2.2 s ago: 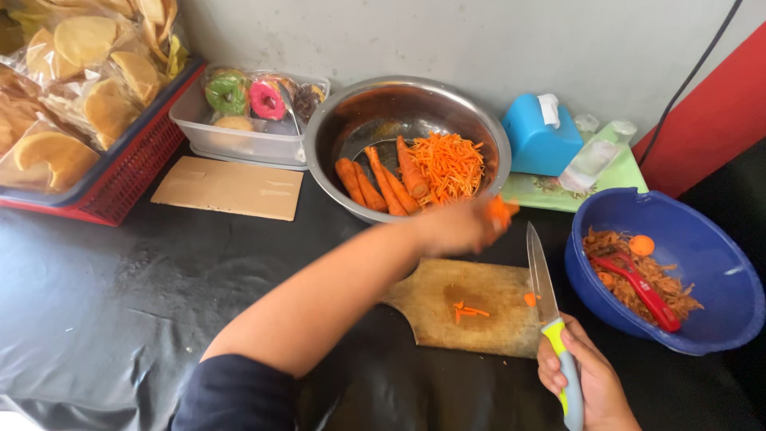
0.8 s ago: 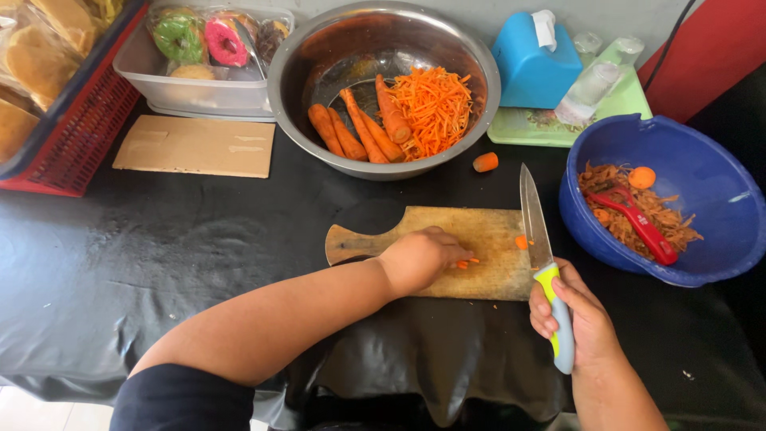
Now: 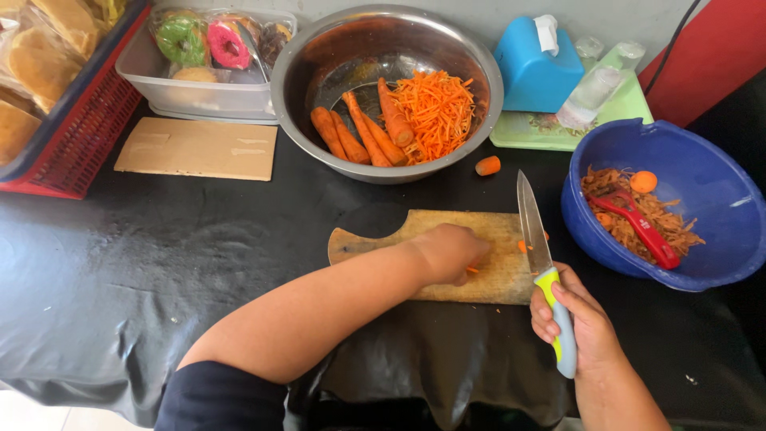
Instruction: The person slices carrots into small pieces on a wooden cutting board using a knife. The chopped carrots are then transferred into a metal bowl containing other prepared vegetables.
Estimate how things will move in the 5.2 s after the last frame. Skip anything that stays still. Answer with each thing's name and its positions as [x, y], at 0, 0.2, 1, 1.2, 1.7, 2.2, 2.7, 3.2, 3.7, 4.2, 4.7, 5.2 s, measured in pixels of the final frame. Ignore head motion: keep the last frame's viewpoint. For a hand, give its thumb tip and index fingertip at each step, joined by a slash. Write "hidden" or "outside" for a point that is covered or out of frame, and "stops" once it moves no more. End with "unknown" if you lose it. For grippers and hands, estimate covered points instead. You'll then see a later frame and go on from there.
knife with green and grey handle: [545, 274] [544, 274] [544, 277] [543, 277] [545, 275] [548, 276] [567, 269] [527, 288] [515, 316] [515, 328] [518, 329] [507, 313]
small bunch of thin carrot strips: [472, 268] [473, 273] [483, 146] [447, 89] hidden hidden hidden hidden hidden hidden hidden hidden
short carrot chunk: [525, 245] [525, 245] [525, 245] [525, 245] [525, 245] [525, 245] [536, 240] [455, 245] stops
left hand: [460, 278]/[474, 262] [464, 278]/[479, 263] [472, 157]/[461, 152] [442, 95]/[445, 88] [447, 210]/[449, 208] [458, 124]/[468, 110] [531, 259]/[534, 233] [450, 253]/[456, 237] [454, 258]/[454, 246] [457, 254]/[454, 247] [457, 254]/[450, 251] [457, 258]/[452, 253]
right hand: [558, 287]/[539, 270] [559, 287]/[539, 271] [559, 289]/[540, 276] [557, 288]/[541, 275] [559, 287]/[542, 274] [563, 290]/[545, 275] [592, 300]/[569, 269] [538, 299]/[527, 287] [531, 324]/[511, 309] [525, 337]/[506, 319] [527, 332]/[508, 330] [512, 316]/[497, 309]

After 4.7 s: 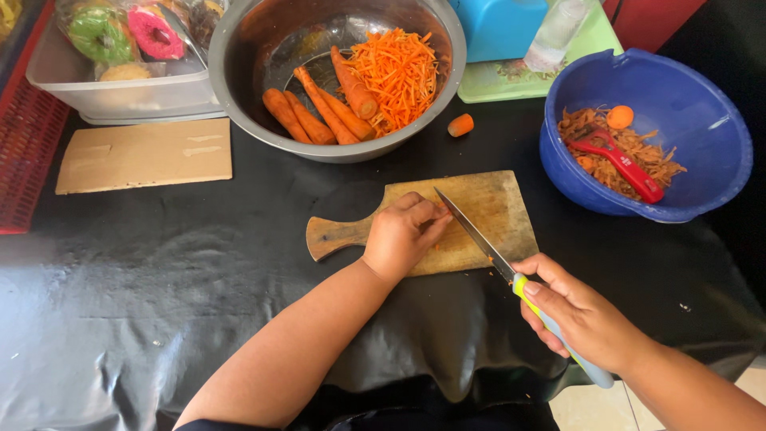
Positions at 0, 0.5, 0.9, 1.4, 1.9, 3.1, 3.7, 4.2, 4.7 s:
knife with green and grey handle: [518, 284] [505, 269] [499, 265] [508, 285] [516, 285] [497, 280] [511, 280] [514, 283] [500, 270]
right hand: [528, 285]/[509, 286] [511, 272]/[495, 267] [502, 264]/[490, 267] [514, 286]/[498, 284] [525, 287]/[504, 283] [503, 279]/[489, 283] [520, 282]/[504, 285] [518, 282]/[504, 286] [501, 263]/[487, 264]

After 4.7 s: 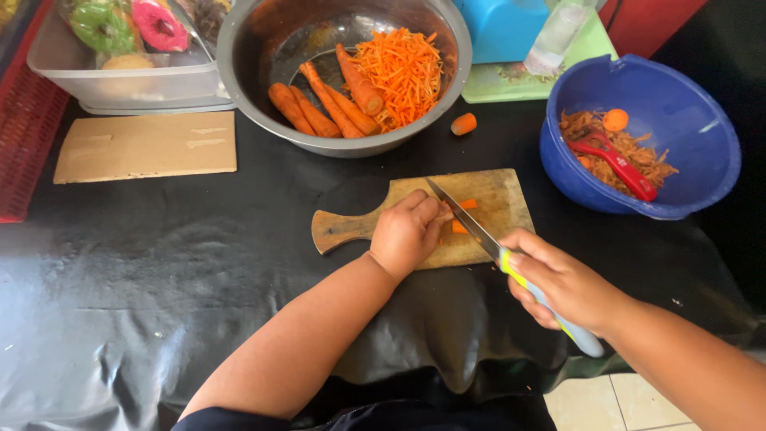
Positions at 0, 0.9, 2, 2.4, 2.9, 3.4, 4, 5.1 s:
knife with green and grey handle: [507, 261] [499, 276] [517, 276] [508, 267] [496, 255] [493, 251] [519, 249] [550, 254]
short carrot chunk: [446, 211] [446, 208] [447, 211] [447, 212] [446, 212] [448, 210] [453, 211] [481, 208]
left hand: [447, 217]/[446, 213] [448, 216]/[441, 215] [447, 214]/[441, 213] [447, 214]/[443, 213] [443, 216]/[444, 212] [446, 214]/[440, 214] [441, 220]/[445, 206] [479, 230]/[482, 214]
right hand: [509, 255]/[494, 256] [501, 276]/[489, 276] [521, 275]/[504, 276] [513, 266]/[497, 271] [500, 252]/[486, 256] [497, 250]/[483, 252] [529, 253]/[512, 247] [558, 257]/[544, 251]

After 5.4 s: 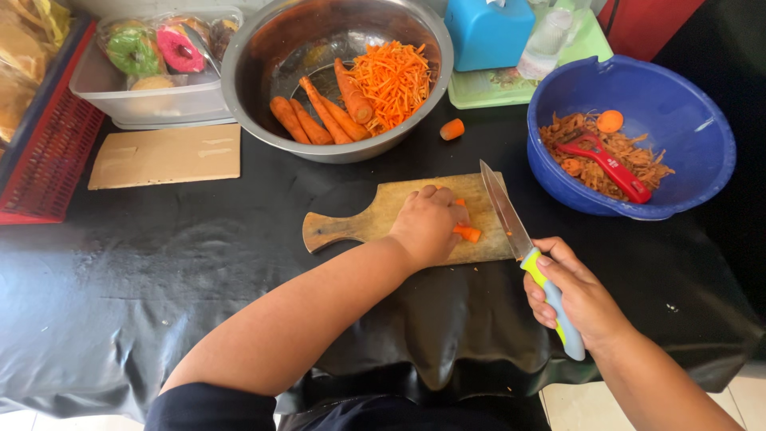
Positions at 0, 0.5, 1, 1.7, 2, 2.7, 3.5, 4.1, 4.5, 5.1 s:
knife with green and grey handle: [530, 259] [528, 256] [526, 255] [520, 252] [483, 267] [494, 279] [487, 273] [479, 281] [476, 281] [470, 281]
short carrot chunk: [460, 212] [458, 213] [463, 216] [464, 223] [416, 200] [436, 222] [425, 228] stops
left hand: [454, 240]/[464, 223] [451, 225]/[451, 209] [451, 223]/[456, 210] [455, 225]/[457, 209] [410, 212]/[407, 189] [426, 224]/[440, 211] [420, 238]/[420, 196] [422, 234]/[425, 212] [425, 240]/[427, 219] [428, 239]/[428, 229]
right hand: [540, 261]/[526, 254] [538, 259]/[526, 252] [537, 259]/[524, 250] [529, 254]/[519, 248] [492, 269]/[479, 267] [503, 278]/[492, 278] [497, 275]/[480, 269] [486, 284]/[469, 277] [481, 285]/[465, 275] [474, 286]/[461, 276]

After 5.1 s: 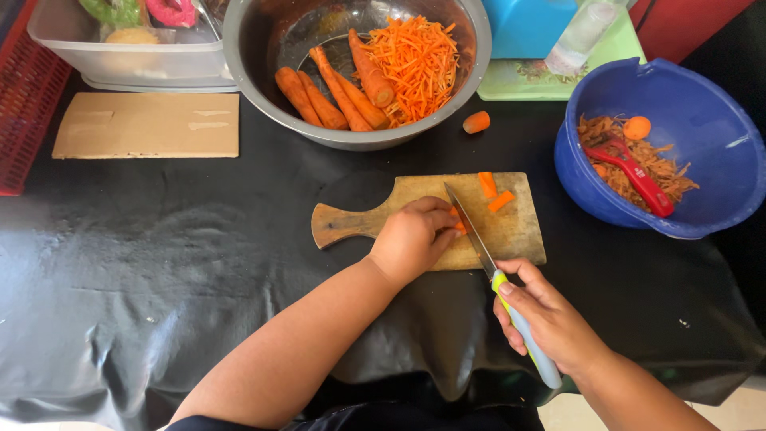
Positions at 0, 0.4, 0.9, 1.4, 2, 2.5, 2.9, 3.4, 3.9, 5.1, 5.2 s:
knife with green and grey handle: [498, 280] [504, 272] [497, 275] [481, 249] [496, 266] [478, 245] [497, 261] [489, 260] [492, 260] [488, 259] [497, 260]
right hand: [504, 286]/[486, 274] [516, 278]/[498, 265] [503, 280]/[487, 273] [481, 253]/[470, 249] [501, 270]/[486, 267] [480, 249]/[467, 245] [501, 264]/[486, 261] [492, 265]/[480, 263] [495, 262]/[481, 261] [494, 259]/[480, 258] [502, 261]/[487, 259]

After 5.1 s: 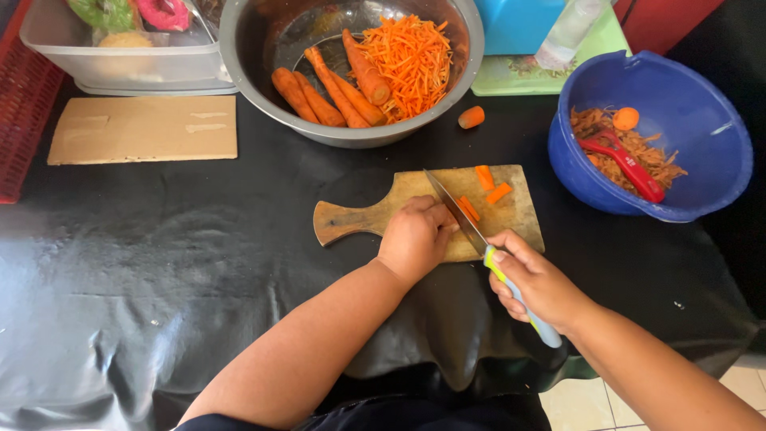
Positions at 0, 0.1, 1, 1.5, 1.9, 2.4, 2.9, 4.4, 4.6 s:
knife with green and grey handle: [490, 255] [498, 255] [478, 241] [503, 251] [496, 255] [494, 255] [489, 259] [477, 238] [487, 236]
short carrot chunk: [456, 220] [459, 221] [458, 221] [451, 222] [447, 220] [443, 215] [447, 219] [456, 222] [434, 211]
left hand: [453, 228]/[452, 224] [454, 229]/[449, 225] [454, 230]/[453, 224] [446, 223]/[444, 218] [443, 223]/[445, 213] [438, 220]/[434, 210] [447, 225]/[445, 213] [449, 224]/[448, 221] [425, 214]/[434, 203]
right hand: [495, 255]/[481, 254] [503, 256]/[488, 254] [480, 245]/[470, 244] [509, 253]/[496, 251] [501, 255]/[487, 252] [500, 257]/[486, 253] [495, 261]/[481, 257] [483, 239]/[470, 233] [493, 239]/[480, 233]

